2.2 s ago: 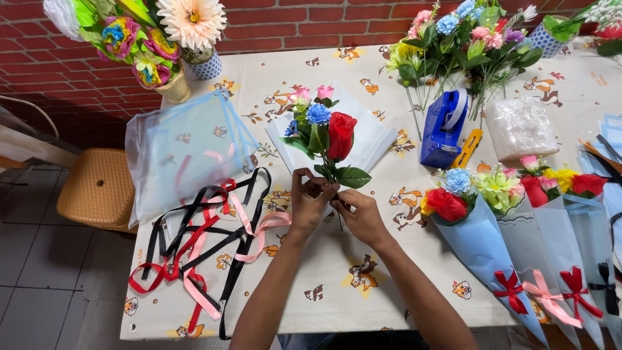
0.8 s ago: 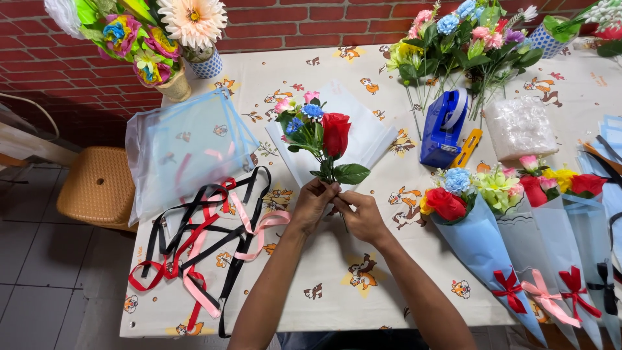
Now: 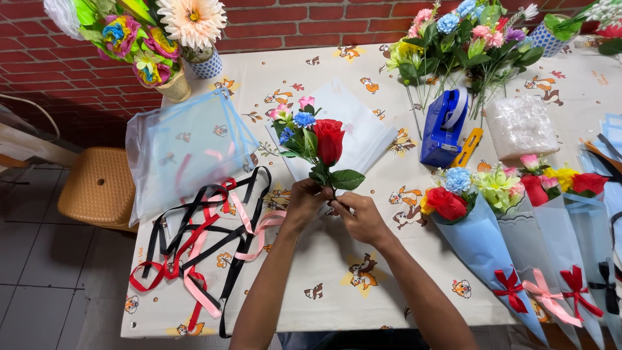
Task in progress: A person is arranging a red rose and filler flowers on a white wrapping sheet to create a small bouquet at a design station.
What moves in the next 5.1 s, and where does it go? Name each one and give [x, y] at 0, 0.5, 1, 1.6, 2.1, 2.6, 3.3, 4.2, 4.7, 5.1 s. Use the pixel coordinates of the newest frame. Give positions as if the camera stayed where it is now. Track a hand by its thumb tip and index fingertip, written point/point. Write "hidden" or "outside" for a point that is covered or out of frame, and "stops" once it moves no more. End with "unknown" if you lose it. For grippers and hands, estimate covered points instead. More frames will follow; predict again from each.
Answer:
red rose bunch with blue and pink filler flowers: [315, 146] [305, 146] [299, 147] [295, 151] [294, 155] [294, 165] [295, 166] [292, 170] stops
right hand: [332, 205]/[334, 207] [342, 204]/[337, 192] [335, 198]/[337, 188] [339, 195]/[336, 189] [342, 195]/[341, 191] [350, 195]/[346, 191] [350, 196]/[347, 190] [359, 193]/[351, 185] stops

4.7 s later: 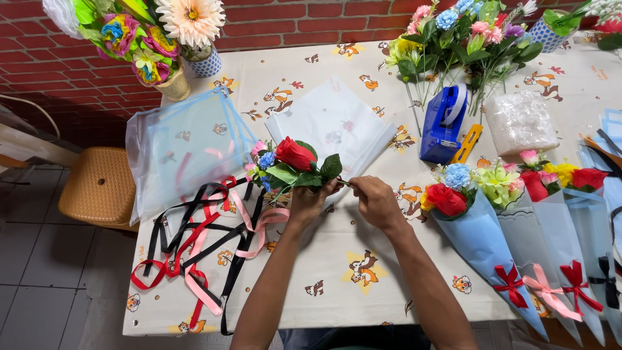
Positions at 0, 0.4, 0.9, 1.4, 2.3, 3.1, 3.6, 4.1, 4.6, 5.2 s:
red rose bunch with blue and pink filler flowers: [293, 167] [292, 169] [281, 169] [275, 170] [279, 168] [278, 169] [274, 170] [283, 176] [296, 183] [300, 187]
left hand: [335, 182]/[334, 180] [332, 183]/[333, 176] [323, 175]/[325, 171] [318, 175]/[319, 171] [321, 178]/[323, 172] [320, 176]/[322, 172] [318, 176]/[320, 172] [325, 181]/[329, 177] [338, 187]/[338, 183] [343, 190]/[344, 185]
right hand: [359, 190]/[351, 182] [357, 188]/[351, 182] [360, 177]/[360, 171] [462, 132]/[466, 133] [451, 137]/[457, 143] [449, 156]/[457, 165] [452, 150]/[459, 144] [342, 193]/[341, 184] [352, 187]/[364, 168] [355, 185]/[365, 170]

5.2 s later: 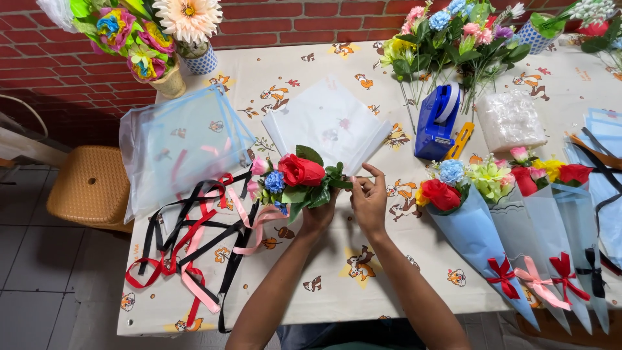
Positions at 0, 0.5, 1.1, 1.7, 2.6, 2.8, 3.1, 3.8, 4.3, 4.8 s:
red rose bunch with blue and pink filler flowers: [299, 181] [302, 181] [296, 173] [296, 167] [302, 173] [304, 171] [305, 171] [302, 167] stops
left hand: [342, 183]/[343, 179] [335, 190]/[338, 178] [336, 178]/[337, 177] [334, 183]/[335, 178] [334, 190]/[333, 185] [336, 189]/[333, 187] [339, 188]/[333, 189] [339, 183]/[341, 174] stops
right hand: [353, 179]/[363, 164] [354, 177]/[365, 163] [358, 181]/[361, 175] [354, 184]/[353, 177] [355, 186]/[349, 180] [356, 185]/[350, 180] [361, 190]/[351, 180] [354, 184]/[355, 178] stops

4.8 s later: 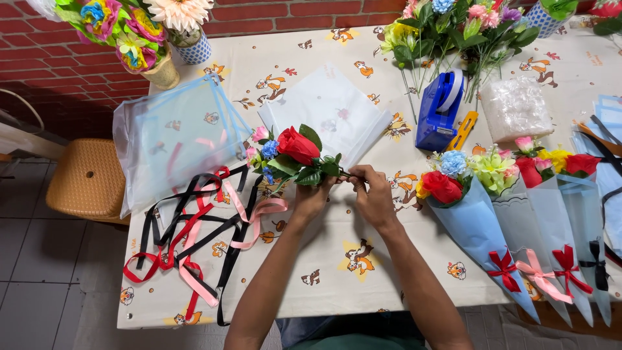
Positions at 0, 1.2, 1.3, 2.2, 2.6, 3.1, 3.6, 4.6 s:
red rose bunch with blue and pink filler flowers: [294, 158] [293, 157] [293, 157] [292, 153] [291, 151] [291, 149] [293, 149] [296, 145]
right hand: [352, 178]/[351, 170] [346, 178]/[346, 175] [345, 179]/[343, 176] [349, 186]/[340, 177] [350, 187]/[336, 179] [344, 189]/[337, 177] [344, 188]/[337, 177] [344, 184]/[345, 178]

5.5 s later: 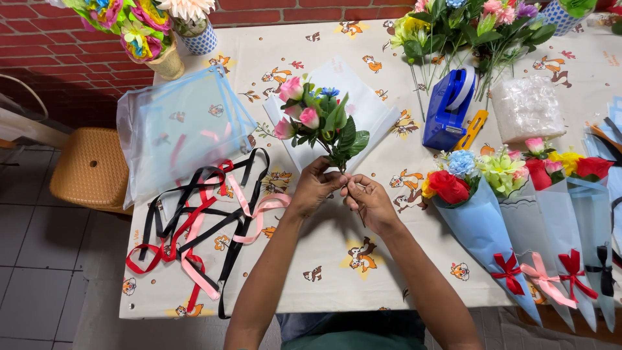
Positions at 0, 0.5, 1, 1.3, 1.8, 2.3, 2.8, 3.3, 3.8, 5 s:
red rose bunch with blue and pink filler flowers: [323, 122] [317, 121] [324, 124] [328, 128] [325, 132] [322, 131] [337, 121] [340, 121] [339, 120] [345, 116]
left hand: [344, 177]/[341, 164] [343, 180]/[333, 161] [342, 185]/[336, 162] [345, 186]/[342, 179] [345, 186]/[339, 178] [341, 185]/[343, 168] [347, 178]/[351, 181] [345, 179]/[350, 178] [345, 176]/[351, 180] [345, 178]/[350, 174]
right hand: [353, 183]/[345, 180] [347, 187]/[340, 187] [346, 190]/[339, 193] [345, 190]/[341, 196] [343, 192]/[338, 199] [343, 195]/[337, 199] [347, 189]/[340, 191] [348, 188]/[340, 190] [350, 187]/[340, 189] [351, 185]/[341, 182]

